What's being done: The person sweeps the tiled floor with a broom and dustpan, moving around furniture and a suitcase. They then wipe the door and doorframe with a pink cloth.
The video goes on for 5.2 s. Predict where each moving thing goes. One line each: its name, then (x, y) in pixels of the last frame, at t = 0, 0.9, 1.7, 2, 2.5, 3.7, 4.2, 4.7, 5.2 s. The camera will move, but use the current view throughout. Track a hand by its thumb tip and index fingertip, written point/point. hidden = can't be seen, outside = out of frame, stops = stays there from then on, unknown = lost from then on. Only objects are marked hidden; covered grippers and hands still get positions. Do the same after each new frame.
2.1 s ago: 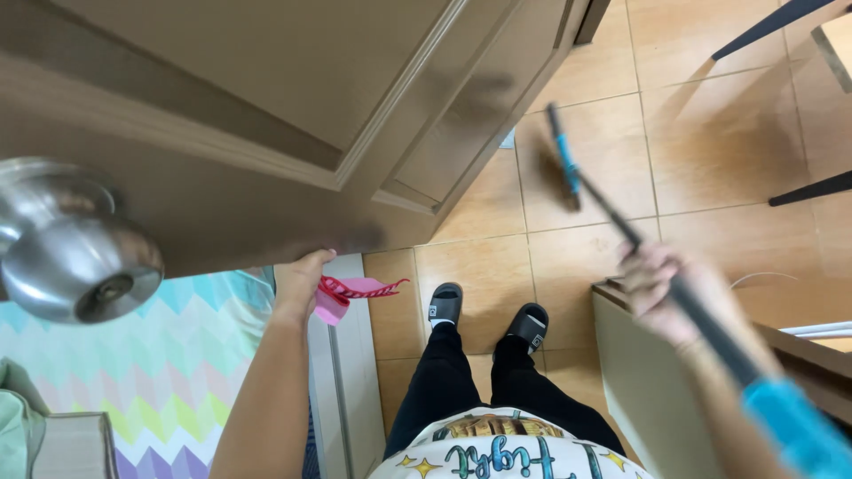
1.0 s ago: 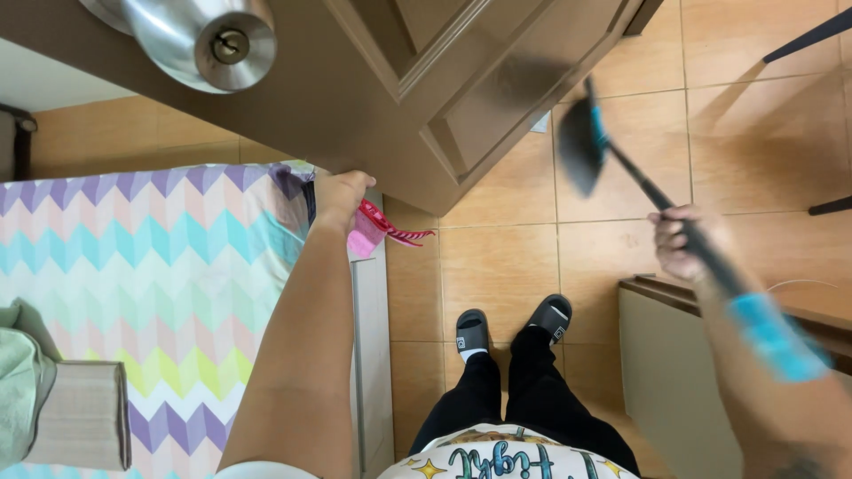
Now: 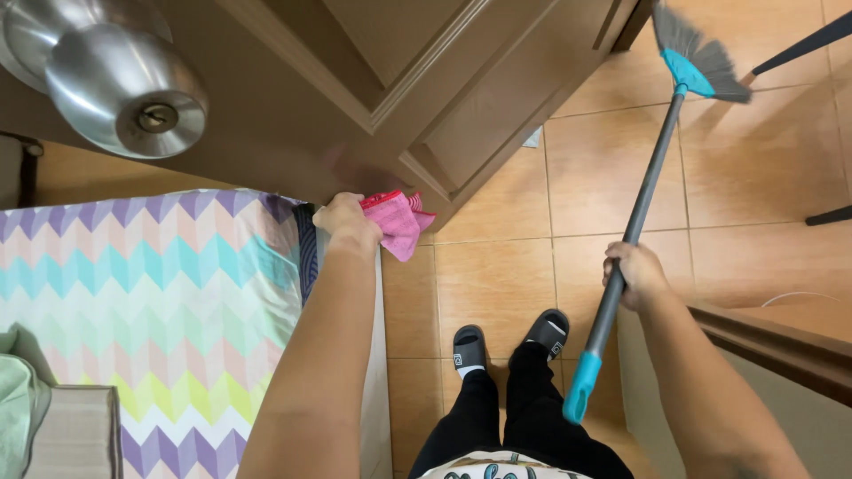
gray and turquoise broom: (652, 180) (694, 145) (640, 176) (719, 82) outside outside outside outside outside
pink cloth with red trim: (398, 222) (409, 214) (398, 212) (390, 211) (383, 193) (454, 121) (446, 135) (467, 117) (477, 107)
left hand: (349, 196)/(345, 185) (369, 183)/(361, 186) (357, 186)/(350, 189) (353, 186)/(348, 182) (353, 190)/(348, 188) (356, 54)/(358, 97) (345, 64)/(363, 112) (373, 39)/(366, 88) (384, 26)/(379, 77)
right hand: (611, 253)/(611, 255) (634, 223)/(637, 225) (617, 233)/(621, 241) (639, 142)/(639, 150) outside outside outside outside outside

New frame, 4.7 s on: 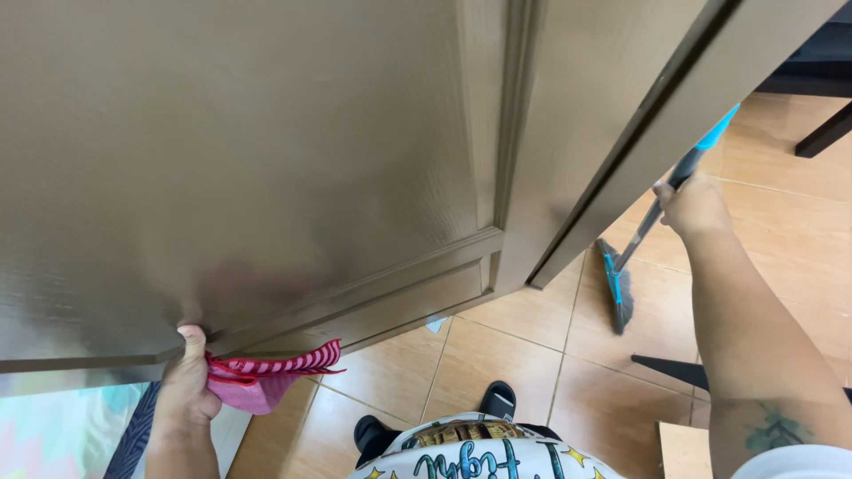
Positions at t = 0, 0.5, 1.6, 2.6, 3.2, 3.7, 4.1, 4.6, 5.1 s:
left hand: (183, 328)/(206, 324) (188, 328)/(217, 322) (200, 282)/(244, 281) unknown
right hand: (655, 182)/(670, 191) (652, 209)/(694, 201) unknown

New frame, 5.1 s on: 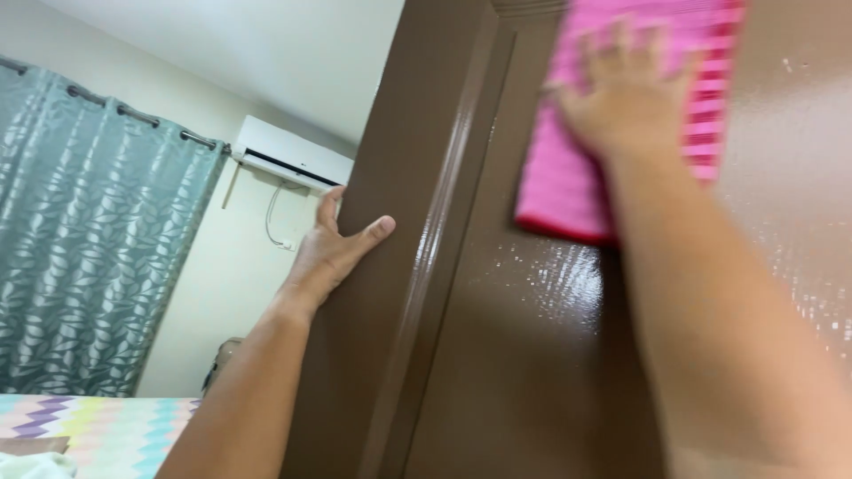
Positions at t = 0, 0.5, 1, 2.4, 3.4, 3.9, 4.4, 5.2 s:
pink cloth with red trim: (628, 106) (466, 186) (419, 386) (831, 477) outside outside outside outside
left hand: (393, 222)/(337, 189) (359, 210)/(360, 232) (350, 208)/(364, 245) (675, 392)/(645, 306) (722, 392)/(678, 301) (846, 443)/(804, 324) (848, 441)/(808, 325) outside/(821, 347)
right hand: (559, 82)/(591, 24) (397, 171)/(405, 133) (346, 389)/(361, 323) (721, 463)/(728, 373) (744, 412)/(758, 328) outside outside outside

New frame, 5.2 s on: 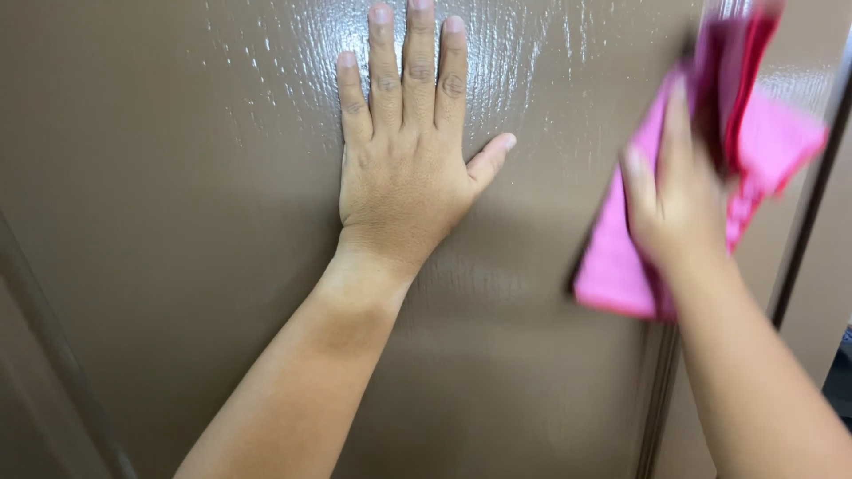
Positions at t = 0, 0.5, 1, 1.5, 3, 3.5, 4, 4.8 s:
pink cloth with red trim: (692, 180) (498, 279) (300, 209) hidden outside outside outside outside
left hand: (513, 142)/(453, 22) (390, 276)/(352, 170) (313, 363)/(267, 263) (144, 402)/(79, 334) outside outside outside outside
right hand: (627, 159)/(682, 93) (438, 314)/(440, 256) (227, 262)/(186, 193) unknown

